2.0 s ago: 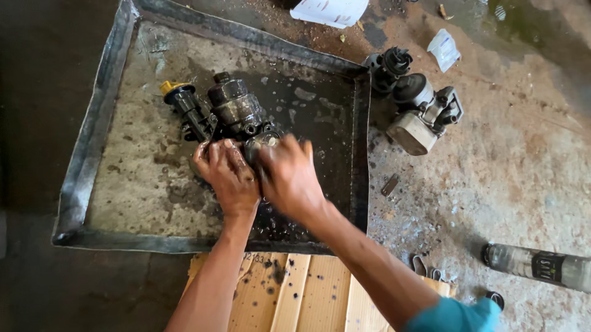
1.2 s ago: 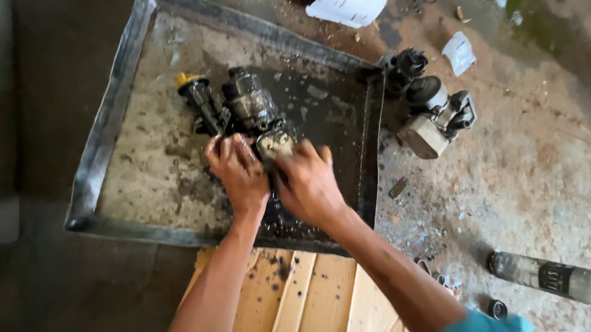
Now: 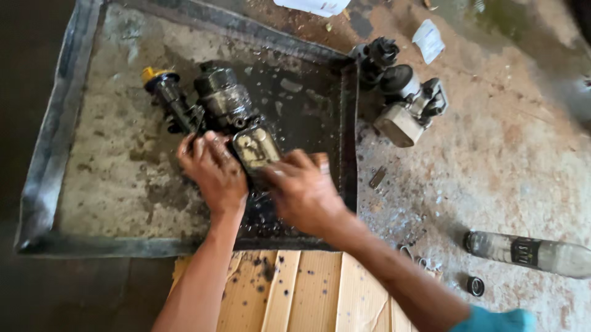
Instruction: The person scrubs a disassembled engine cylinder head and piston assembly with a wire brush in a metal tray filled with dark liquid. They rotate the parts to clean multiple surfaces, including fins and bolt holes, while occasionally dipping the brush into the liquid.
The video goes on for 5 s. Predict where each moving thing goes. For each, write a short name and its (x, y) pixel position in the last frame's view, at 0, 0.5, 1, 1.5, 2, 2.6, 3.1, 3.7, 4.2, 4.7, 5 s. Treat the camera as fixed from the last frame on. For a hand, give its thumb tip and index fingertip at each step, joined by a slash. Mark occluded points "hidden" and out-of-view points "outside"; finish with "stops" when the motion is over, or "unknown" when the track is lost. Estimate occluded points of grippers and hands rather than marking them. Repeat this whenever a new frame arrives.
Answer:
black oil filter housing assembly with yellow cap: (225, 122) (227, 121) (225, 119) (228, 113) (224, 119) (230, 128) (219, 142) (211, 152) (210, 150) (215, 151) (215, 150)
dark steel wool scrubber: (262, 179) (292, 156) (306, 177) (313, 179) (295, 181) (298, 169) (293, 153) (285, 145) (287, 138) (286, 136) (292, 132)
left hand: (212, 134)/(224, 141) (218, 134)/(227, 136) (243, 137)/(237, 119) (240, 140)/(242, 118) (263, 125)/(230, 99) (279, 178)/(285, 119) (260, 170)/(271, 118) (253, 159)/(264, 112) (254, 166)/(255, 111) (273, 173)/(258, 112) (283, 169)/(254, 117)
right hand: (270, 182)/(262, 166) (309, 165)/(297, 155) (316, 185)/(307, 164) (317, 180)/(306, 164) (305, 190)/(308, 165) (299, 164)/(301, 155) (292, 159)/(291, 151) (283, 153)/(283, 145) (290, 144)/(288, 140) (289, 138)/(289, 134) (298, 153)/(299, 131)

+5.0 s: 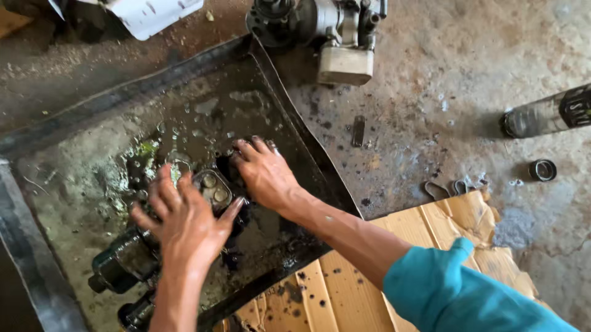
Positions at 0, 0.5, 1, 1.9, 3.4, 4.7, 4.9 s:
black oil filter housing assembly with yellow cap: (164, 240) (184, 231) (163, 236) (157, 240) (147, 247) (144, 252) (140, 252)
dark steel wool scrubber: (229, 163) (265, 181) (224, 191) (235, 202) (209, 192) (216, 190) (237, 176)
left hand: (241, 206)/(183, 180) (219, 197)/(176, 166) (201, 186)/(191, 167) (188, 177)/(180, 165) (194, 184)/(178, 169) (193, 188)/(178, 171) (183, 183)/(169, 170)
right hand: (249, 177)/(235, 157) (271, 193)/(266, 173) (221, 203)/(214, 185) (227, 212)/(213, 193) (220, 188)/(213, 170) (221, 192)/(216, 175) (246, 185)/(231, 166)

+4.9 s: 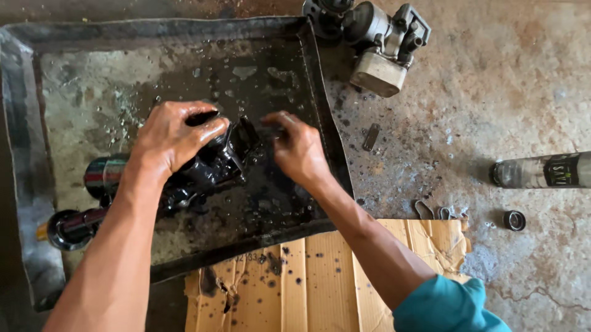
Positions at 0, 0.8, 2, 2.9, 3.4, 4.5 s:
black oil filter housing assembly with yellow cap: (162, 180) (160, 181) (152, 176) (173, 166) (169, 165) (163, 173)
dark steel wool scrubber: (271, 135) (265, 155) (271, 158) (274, 185) stops
small flat metal scraper blade: (370, 137) (370, 137) (370, 137) (376, 134) (282, 134) (272, 153)
left hand: (223, 124)/(207, 110) (225, 140)/(210, 121) (240, 129)/(220, 112) (264, 135)/(242, 132) (264, 133)/(244, 133) (253, 122)/(232, 118)
right hand: (278, 145)/(270, 123) (268, 155)/(264, 135) (264, 151)/(270, 140) (378, 140)/(386, 136) (277, 141)/(276, 133) (268, 154)/(265, 141)

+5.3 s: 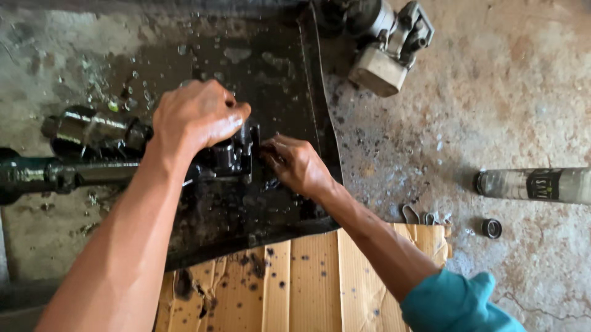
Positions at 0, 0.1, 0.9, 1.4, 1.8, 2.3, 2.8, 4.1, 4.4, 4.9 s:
black oil filter housing assembly with yellow cap: (143, 152) (143, 150) (140, 154) (144, 152) (148, 150) (144, 147) (152, 141) (123, 133) (126, 134) (134, 130)
small flat metal scraper blade: (266, 149) (263, 137) (266, 128) (274, 145) (271, 135) (272, 134) (284, 136) (261, 138) (260, 136) (262, 144)
left hand: (252, 104)/(228, 97) (246, 108)/(227, 107) (245, 107)/(228, 107) (246, 103)/(225, 106) (250, 108)/(233, 104) (238, 113)/(219, 108) (254, 109)/(244, 91) (244, 180)/(229, 94) (248, 182)/(230, 92) (248, 176)/(223, 84)
right hand: (266, 146)/(258, 135) (266, 140)/(263, 133) (262, 137)/(268, 144) (266, 141)/(269, 139) (265, 136)/(264, 133) (265, 142)/(264, 144) (269, 137)/(270, 132) (258, 150)/(258, 140) (260, 144)/(263, 140) (258, 145)/(264, 140)

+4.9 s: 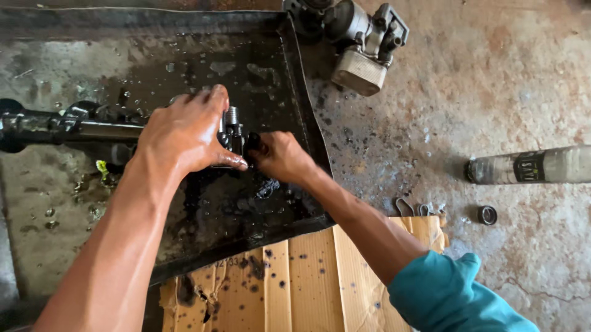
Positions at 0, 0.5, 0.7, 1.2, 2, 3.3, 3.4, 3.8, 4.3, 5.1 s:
dark steel wool scrubber: (266, 187) (266, 187) (266, 187) (266, 187) (266, 187) (265, 137) (264, 148) (258, 162) (270, 157) (264, 173)
small flat metal scraper blade: (253, 143) (255, 140) (254, 128) (254, 140) (253, 138) hidden hidden hidden hidden (269, 119)
right hand: (250, 145)/(256, 141) (253, 148)/(254, 142) (255, 145)/(257, 141) (252, 143)/(252, 135) (250, 141)/(255, 139) (265, 163)/(262, 142) (262, 157)/(254, 141) (250, 151)/(248, 139) (267, 157)/(273, 142) (268, 141)/(264, 134)

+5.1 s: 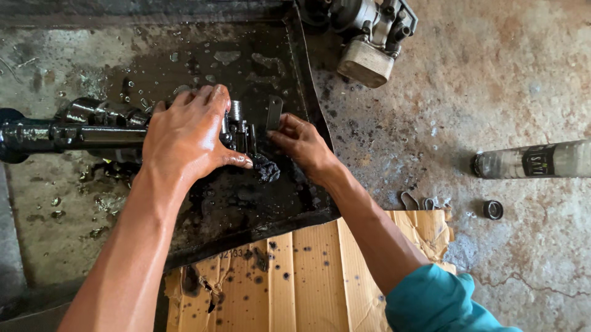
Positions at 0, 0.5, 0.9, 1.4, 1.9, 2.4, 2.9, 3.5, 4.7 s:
black oil filter housing assembly with yellow cap: (139, 136) (140, 135) (142, 137) (141, 137) (141, 131) (152, 122) (160, 124) (166, 126) (190, 136)
small flat metal scraper blade: (274, 114) (262, 124) (262, 138) (263, 139) (263, 126) (270, 132) (274, 124) (269, 127) (306, 98)
left hand: (250, 169)/(221, 85) (251, 169)/(222, 85) (249, 173)/(221, 87) (249, 172)/(222, 83) (249, 169)/(220, 86) (248, 167)/(218, 107) (257, 166)/(224, 104) (252, 167)/(230, 108) (251, 155)/(161, 86)
right hand: (273, 137)/(269, 130) (260, 132)/(260, 126) (259, 137)/(261, 129) (259, 138)/(266, 134) (261, 139)/(260, 129) (264, 136)/(263, 145) (262, 134)/(263, 145) (263, 130)/(259, 136) (302, 107)/(298, 103)

